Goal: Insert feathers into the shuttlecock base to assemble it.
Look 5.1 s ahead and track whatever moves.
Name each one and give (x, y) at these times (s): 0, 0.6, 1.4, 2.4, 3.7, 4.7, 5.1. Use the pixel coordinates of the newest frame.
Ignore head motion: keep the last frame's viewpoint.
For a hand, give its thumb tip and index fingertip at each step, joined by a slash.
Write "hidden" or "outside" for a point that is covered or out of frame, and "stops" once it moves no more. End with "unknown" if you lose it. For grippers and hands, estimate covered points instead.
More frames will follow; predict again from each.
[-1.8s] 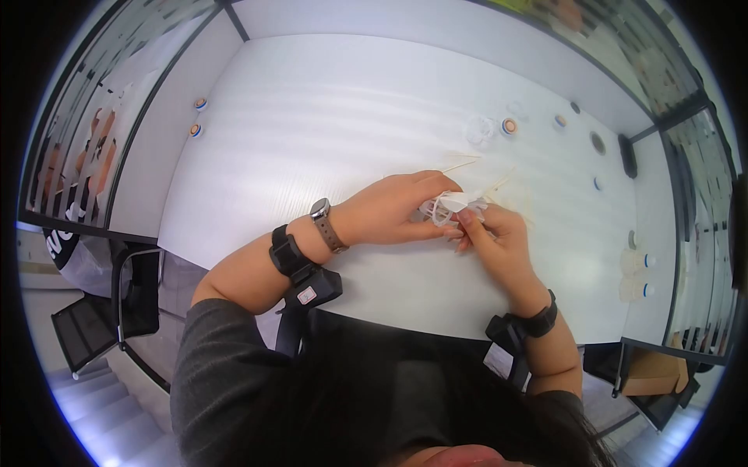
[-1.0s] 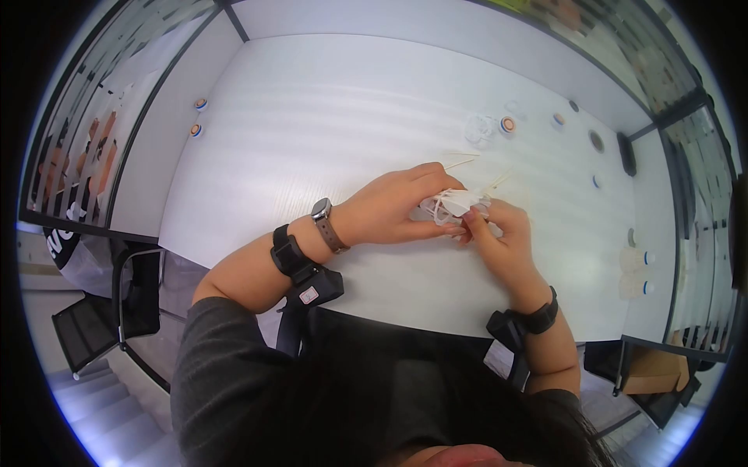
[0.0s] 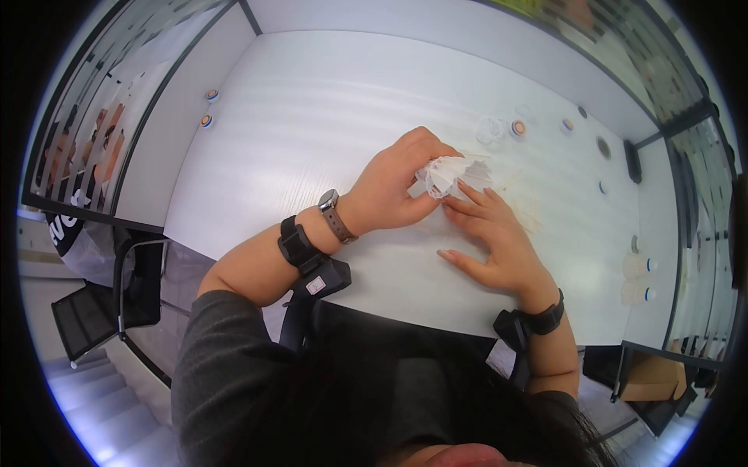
white feather shuttlecock with blue band: (449, 176) (445, 182) (448, 195) (438, 166) (442, 181) stops
white feather: hidden (497, 222) (478, 220) (481, 193) (490, 185) (496, 191) (487, 196)
left hand: (444, 185)/(455, 162) (452, 194)/(456, 173) (448, 205)/(454, 187) (449, 186)/(448, 169) (449, 207)/(449, 187) (445, 204)/(446, 187) (443, 200)/(448, 190)
right hand: (446, 256)/(454, 218) (481, 217)/(480, 197) (476, 217)/(475, 205) (490, 194)/(491, 182) (502, 194)/(497, 174) (525, 182)/(508, 184) (488, 199)/(486, 194)

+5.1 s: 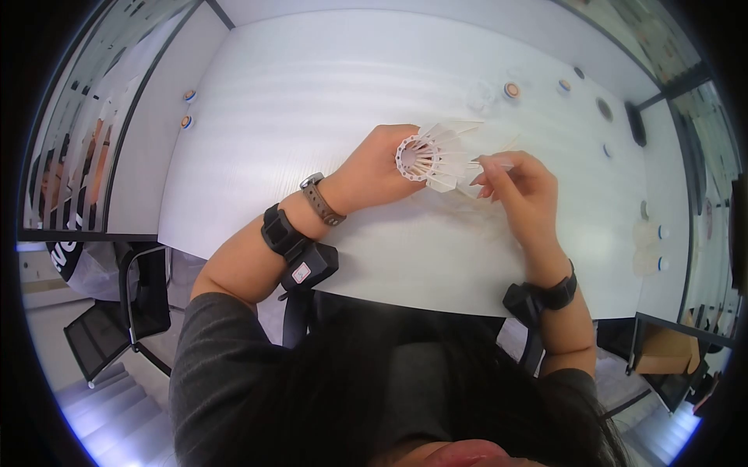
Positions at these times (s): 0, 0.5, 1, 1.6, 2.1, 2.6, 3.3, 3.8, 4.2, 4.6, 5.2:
white feather shuttlecock with blue band: (429, 156) (441, 135) (441, 141) (450, 156) (452, 159) (450, 156) (450, 164) (451, 166) (452, 166) (461, 163) (469, 155)
left hand: (434, 172)/(439, 161) (451, 172)/(453, 121) (450, 172)/(459, 126) (451, 191)/(461, 141) (452, 193)/(466, 144) (452, 191)/(463, 146) (452, 197)/(463, 147) (452, 198)/(462, 151) (452, 197)/(461, 150) (459, 203)/(470, 141) unknown
right hand: (484, 167)/(480, 162) (504, 162)/(502, 162) (500, 165)/(500, 163) (481, 174)/(477, 179) (480, 180)/(480, 179) (480, 176)/(479, 173) (475, 181)/(478, 185) (473, 176)/(480, 197) (473, 175)/(485, 202) (480, 164)/(485, 185) (495, 157)/(497, 173)

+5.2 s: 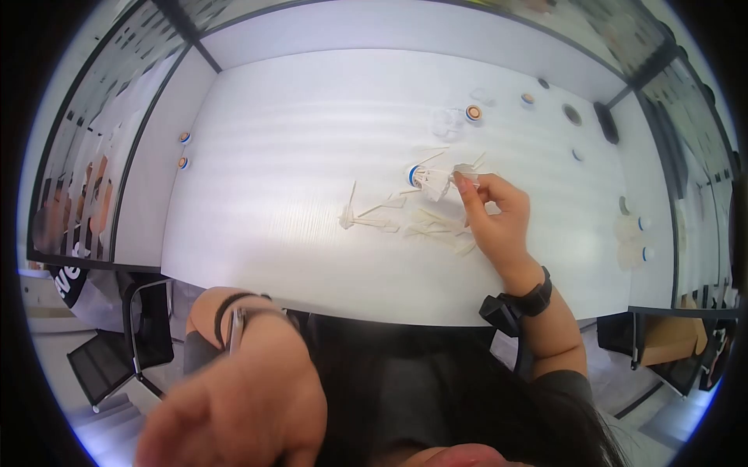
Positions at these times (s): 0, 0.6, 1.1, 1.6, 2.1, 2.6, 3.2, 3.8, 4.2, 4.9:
white feather shuttlecock with blue band: (436, 181) (431, 183) (434, 180) (433, 182) (435, 182) (435, 182) (434, 184) (426, 194) (435, 193) (430, 190)
right hand: (459, 181)/(463, 195) (456, 183)/(462, 196) (455, 182)/(461, 193) (454, 182)/(463, 193) (455, 183)/(460, 195) (455, 183)/(462, 194) (456, 184)/(463, 196) (448, 194)/(450, 199) (457, 192)/(460, 196) (451, 190)/(456, 193)

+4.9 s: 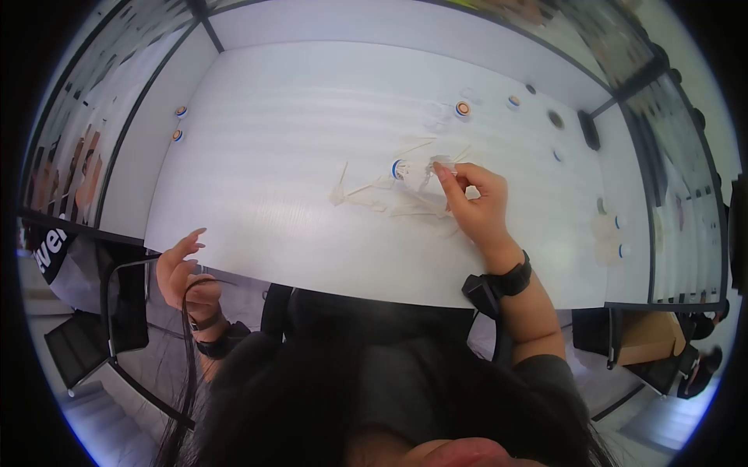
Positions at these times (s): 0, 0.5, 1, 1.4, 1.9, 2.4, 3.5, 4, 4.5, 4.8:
white feather shuttlecock with blue band: (418, 173) (415, 174) (415, 175) (415, 177) (416, 176) (407, 187) (394, 143) (376, 135) (378, 152) (380, 169)
white feather: hidden hidden hidden hidden hidden hidden hidden (421, 185) (435, 170) (429, 177)
left hand: (186, 280)/(188, 259) (204, 238)/(207, 224) (242, 247)/(201, 236) (225, 236)/(221, 242) (251, 237)/(235, 225) (225, 148)/(211, 120) (390, 171)/(387, 132) (383, 157)/(379, 121) (391, 176)/(389, 139) (394, 186)/(392, 164)
right hand: (438, 173)/(442, 177) (436, 175)/(442, 176) (435, 174)/(443, 179) (435, 175)/(442, 179) (436, 176)/(441, 177) (427, 181)/(431, 188) (427, 184)/(430, 172) (428, 192)/(418, 178) (436, 170)/(433, 153) (430, 172)/(426, 161)

